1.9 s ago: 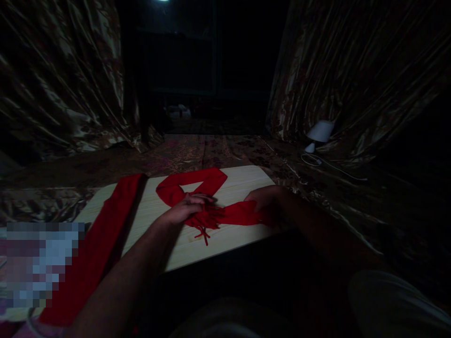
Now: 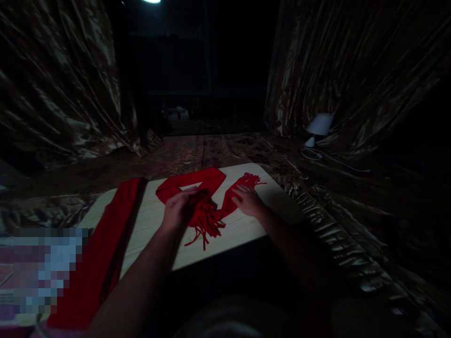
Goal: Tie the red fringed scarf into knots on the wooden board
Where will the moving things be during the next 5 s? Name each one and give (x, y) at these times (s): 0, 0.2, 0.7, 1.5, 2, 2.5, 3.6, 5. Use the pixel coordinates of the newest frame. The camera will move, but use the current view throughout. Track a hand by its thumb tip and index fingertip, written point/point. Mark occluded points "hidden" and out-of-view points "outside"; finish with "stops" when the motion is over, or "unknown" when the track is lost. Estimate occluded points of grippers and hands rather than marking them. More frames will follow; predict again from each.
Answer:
red fringed scarf: (204, 199) (201, 202) (198, 204) (200, 203) (199, 203) (198, 203) (207, 199) (194, 205)
left hand: (188, 196)/(195, 193) (176, 196)/(178, 190) (188, 199)/(188, 192) (195, 204)/(192, 191) (194, 204)/(193, 191) (194, 214)/(196, 192) (209, 216)/(214, 204) (180, 196)/(167, 188)
right hand: (233, 198)/(231, 189) (240, 194)/(235, 191) (212, 222)/(207, 210) (210, 219)/(209, 205) (203, 226)/(202, 204) (202, 218)/(198, 201) (226, 258)/(216, 253) unknown

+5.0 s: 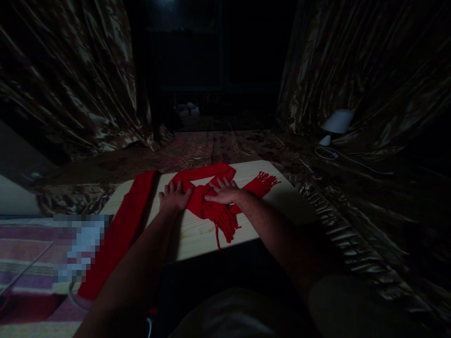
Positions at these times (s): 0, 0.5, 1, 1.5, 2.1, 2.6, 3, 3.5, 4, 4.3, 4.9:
red fringed scarf: (204, 199) (212, 197) (216, 200) (214, 200) (211, 199) (210, 199) (210, 199) (211, 200) (210, 200) (210, 199) (204, 200)
left hand: (191, 189)/(179, 182) (186, 192)/(186, 180) (203, 208)/(203, 194) (193, 201)/(193, 189) (183, 198)/(183, 201) (187, 199)/(187, 201) (192, 199)/(188, 199) stops

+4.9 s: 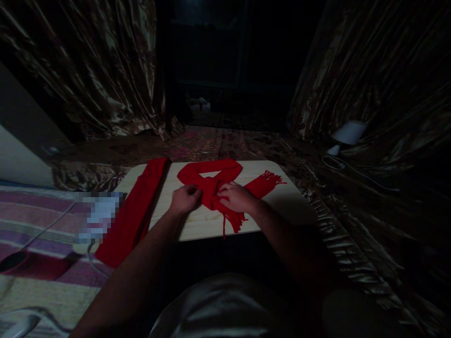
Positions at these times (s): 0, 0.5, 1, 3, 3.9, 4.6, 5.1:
left hand: (200, 190)/(198, 190) (199, 190)/(198, 189) (200, 191)/(201, 184) (198, 189)/(196, 190) (203, 189)/(197, 176) (207, 197)/(203, 193) (209, 197)/(208, 191)
right hand: (220, 201)/(216, 197) (228, 179)/(225, 178) (214, 178)/(212, 178) (211, 188)/(211, 190) (222, 181)/(219, 182) (213, 178)/(218, 180) (211, 175)/(216, 177)

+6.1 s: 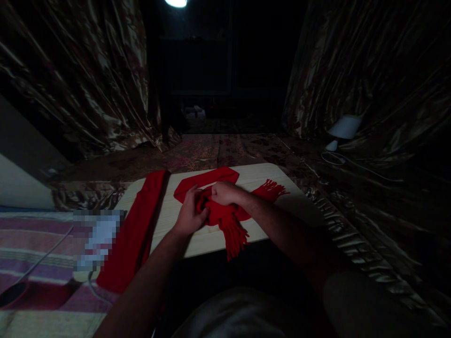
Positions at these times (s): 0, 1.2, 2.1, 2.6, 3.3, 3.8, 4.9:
red fringed scarf: (218, 207) (209, 204) (213, 200) (216, 200) (226, 199) (225, 199) (214, 198)
left hand: (207, 208)/(204, 191) (199, 202)/(200, 193) (208, 198)/(203, 194) (202, 193)/(196, 188) unknown
right hand: (211, 197)/(215, 199) (214, 205)/(204, 202) (221, 203)/(218, 204) (227, 206)/(228, 202) (245, 188)/(244, 189) (244, 183)/(242, 184) (232, 213)/(227, 213)

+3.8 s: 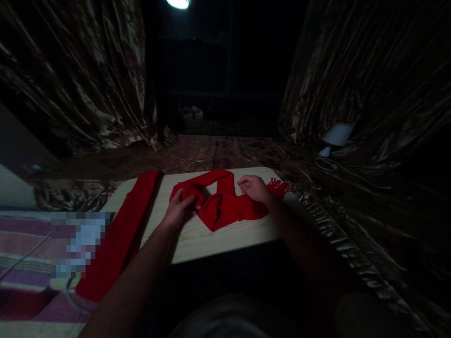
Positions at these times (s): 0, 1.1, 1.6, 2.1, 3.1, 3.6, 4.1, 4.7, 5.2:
red fringed scarf: (218, 203) (208, 201) (219, 196) (207, 198) (217, 192) (207, 194) (209, 195) (209, 194) (214, 194)
left hand: (196, 196)/(191, 192) (196, 196)/(193, 205) (184, 194)/(183, 200) (189, 194)/(186, 200) (172, 191)/(173, 192) unknown
right hand: (238, 187)/(236, 187) (225, 217)/(220, 217) (259, 178)/(258, 177) (227, 199)/(216, 194) (263, 176)/(262, 170) (231, 196)/(226, 192) (248, 182)/(245, 179) (236, 204)/(230, 195) (254, 190)/(253, 178)

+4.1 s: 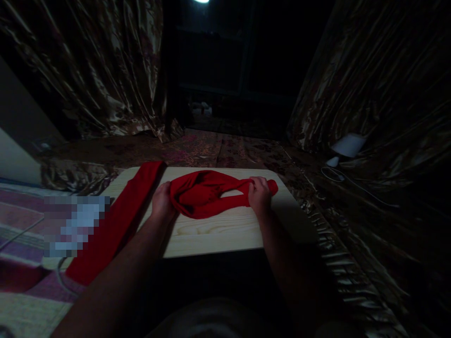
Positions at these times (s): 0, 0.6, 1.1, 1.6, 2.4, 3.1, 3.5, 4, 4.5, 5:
red fringed scarf: (210, 192) (210, 191) (215, 192) (212, 196) (221, 188) (214, 202) (215, 201) (218, 197) (213, 196) (213, 190)
right hand: (252, 183)/(249, 180) (236, 204)/(231, 194) (256, 192)/(257, 180) (226, 202)/(218, 188) (270, 179)/(267, 175) (238, 194)/(240, 183) unknown

